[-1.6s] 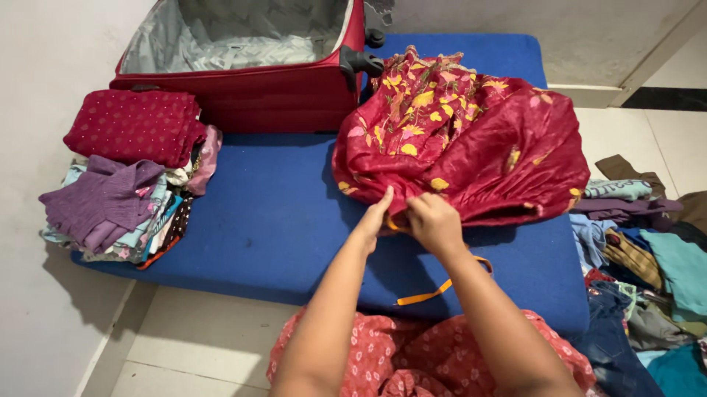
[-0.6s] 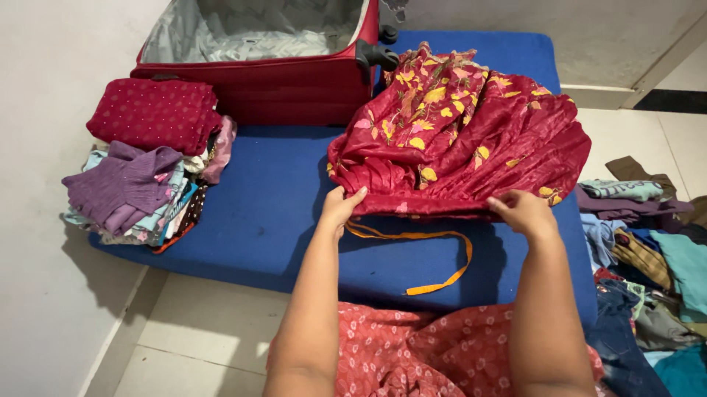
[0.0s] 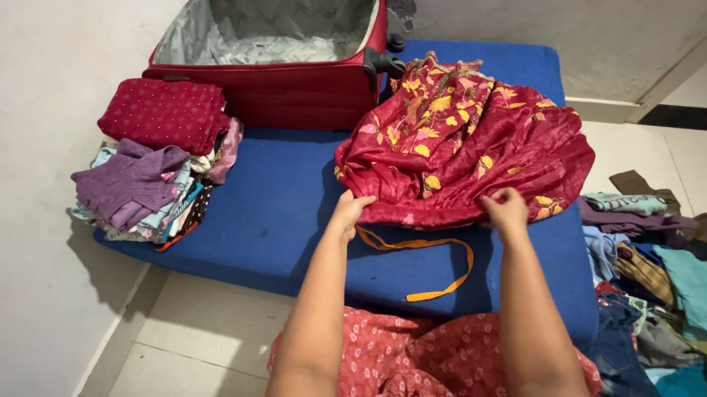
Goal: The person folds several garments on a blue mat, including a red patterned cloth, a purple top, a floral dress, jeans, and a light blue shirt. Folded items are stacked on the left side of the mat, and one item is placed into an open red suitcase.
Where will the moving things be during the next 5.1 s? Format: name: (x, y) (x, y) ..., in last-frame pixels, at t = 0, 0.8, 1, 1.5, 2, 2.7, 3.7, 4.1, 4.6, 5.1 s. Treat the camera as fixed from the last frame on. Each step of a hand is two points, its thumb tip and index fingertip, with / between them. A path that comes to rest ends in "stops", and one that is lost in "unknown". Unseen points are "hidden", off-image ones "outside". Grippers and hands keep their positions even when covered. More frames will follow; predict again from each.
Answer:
red floral skirt with orange drawstring: (462, 149) (444, 142) (435, 147) (440, 151) (434, 146) (425, 146) (418, 149) (452, 65) (406, 183) (409, 177)
left hand: (373, 196)/(373, 185) (406, 215)/(398, 205) (393, 215)/(397, 205) (388, 203)/(393, 207) (383, 198)/(387, 194) (383, 209)/(365, 189) (345, 291)/(336, 274) (295, 184)/(307, 147) (252, 240)/(258, 220) (326, 238)/(320, 184)
right hand: (483, 196)/(493, 198) (409, 210)/(408, 198) (391, 217)/(389, 202) (388, 225)/(396, 195) (418, 244)/(429, 207) (450, 179)/(437, 189) (394, 149)/(403, 133) (548, 32)/(553, 16) (583, 202)/(607, 202) (495, 194)/(510, 149)

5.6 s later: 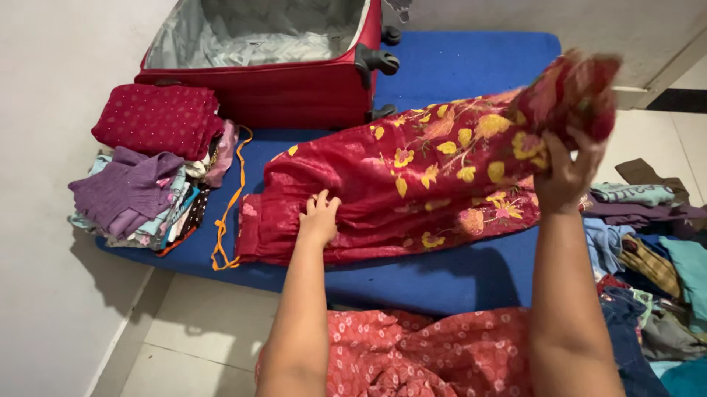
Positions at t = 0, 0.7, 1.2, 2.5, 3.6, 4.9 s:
red floral skirt with orange drawstring: (420, 176) (411, 175) (404, 175) (424, 200) (429, 190) (444, 201)
left hand: (331, 227)/(339, 202) (336, 264)/(356, 206) (319, 235)/(330, 212) (333, 183)/(331, 184) (304, 205)/(285, 237) (301, 197)/(300, 198)
right hand: (546, 146)/(547, 138) (550, 187)/(593, 215) (505, 175)/(517, 176) (431, 204)/(431, 182) (352, 251)/(343, 202) (313, 196)/(317, 174)

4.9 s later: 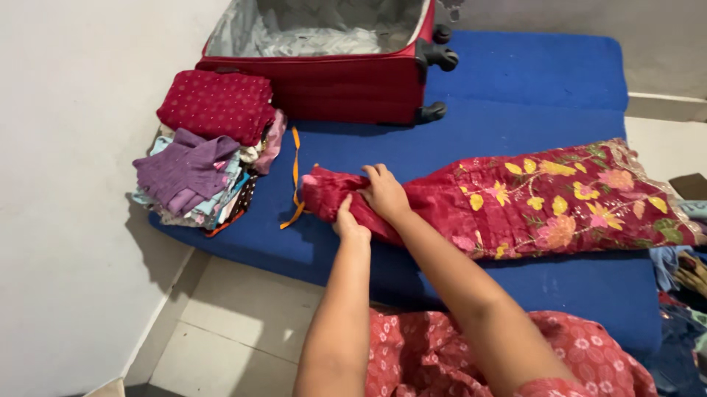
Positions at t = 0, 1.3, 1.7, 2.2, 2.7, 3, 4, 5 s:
red floral skirt with orange drawstring: (497, 207) (537, 202) (530, 204) (536, 205) (576, 195) (539, 209) (551, 193) (538, 196)
left hand: (349, 193)/(347, 194) (487, 244)/(496, 197) (491, 251)/(498, 195) (491, 251)/(497, 194) (491, 249)/(498, 194) (492, 246)/(498, 196) (489, 246)/(498, 199) (435, 196)/(429, 193)
right hand: (363, 192)/(367, 171) (498, 262)/(486, 253) (551, 200)/(536, 172) (692, 190)/(690, 181) (533, 179)/(543, 139) (565, 185)/(574, 151) (510, 201)/(512, 201) (496, 207)/(522, 178)

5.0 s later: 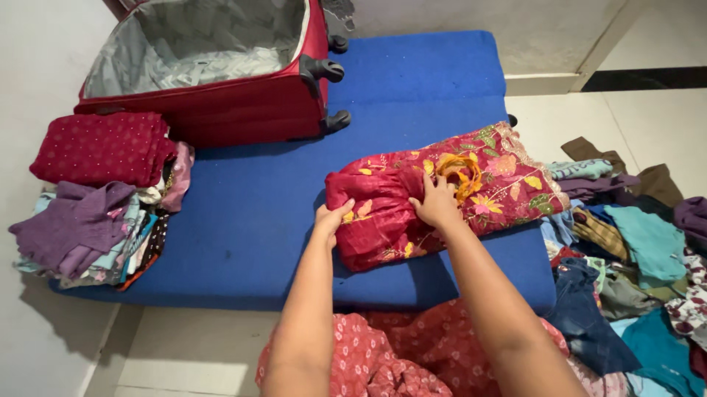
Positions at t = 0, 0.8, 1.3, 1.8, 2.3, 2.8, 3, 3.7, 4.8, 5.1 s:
red floral skirt with orange drawstring: (442, 182) (379, 195) (435, 184) (435, 183) (429, 189) (425, 191) (425, 196) (401, 206) (403, 201) (400, 199)
left hand: (351, 201)/(347, 198) (310, 184)/(285, 175) (414, 178)/(404, 151) (444, 207)/(445, 173) (448, 213)/(442, 181) (395, 170)/(371, 162) (396, 171)/(362, 153) (368, 164)/(358, 179) (423, 232)/(404, 189) (418, 227)/(403, 189)
right hand: (409, 200)/(425, 168) (351, 278)/(366, 232) (415, 218)/(407, 211) (419, 234)/(443, 216) (434, 175)/(440, 158) (447, 175)/(476, 157) (446, 180)/(470, 164) (416, 185)/(444, 156) (431, 200)/(435, 196) (424, 198)/(434, 188)

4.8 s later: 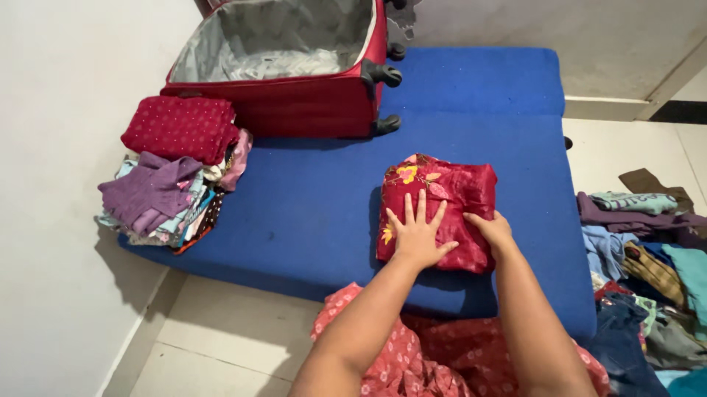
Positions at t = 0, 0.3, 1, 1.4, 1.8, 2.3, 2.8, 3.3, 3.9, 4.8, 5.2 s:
red floral skirt with orange drawstring: (439, 212) (436, 210) (439, 208) (433, 214) (429, 204) (386, 192) (350, 188) (348, 162) (415, 111) (335, 27) (339, 53)
left hand: (455, 246)/(442, 200) (451, 240)/(441, 200) (465, 276)/(470, 240) (465, 297)/(482, 277) (357, 184)/(356, 182) (347, 198)/(382, 184) (319, 199)/(344, 177) (347, 189)/(350, 175) (348, 157)/(329, 143) (317, 105)/(293, 85) (320, 103)/(301, 96)
right hand: (468, 216)/(473, 212) (461, 212)/(473, 204) (466, 211)/(479, 198) (466, 214)/(470, 203) (459, 203)/(462, 180) (423, 197)/(414, 185) (375, 201)/(375, 172) (356, 217)/(376, 184) (412, 136)/(415, 125) (341, 23)/(347, 9) (338, 51)/(335, 45)

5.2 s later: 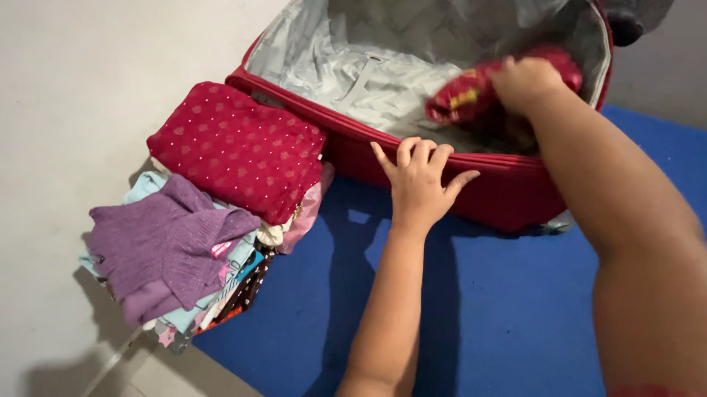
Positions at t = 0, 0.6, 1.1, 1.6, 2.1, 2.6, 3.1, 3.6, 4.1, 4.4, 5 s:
red floral skirt with orange drawstring: (497, 88) (512, 54) (492, 87) (511, 92) stops
left hand: (478, 177)/(448, 154) (484, 179)/(454, 155) (480, 178)/(453, 135) (536, 249)/(510, 194) (597, 377)/(559, 325) outside outside outside (551, 361)/(588, 341) (531, 348)/(500, 318) (463, 357)/(444, 317)
right hand: (500, 87)/(496, 76) (522, 61)/(511, 28) (520, 80)/(517, 70) (600, 217)/(597, 190) outside outside outside outside outside outside outside

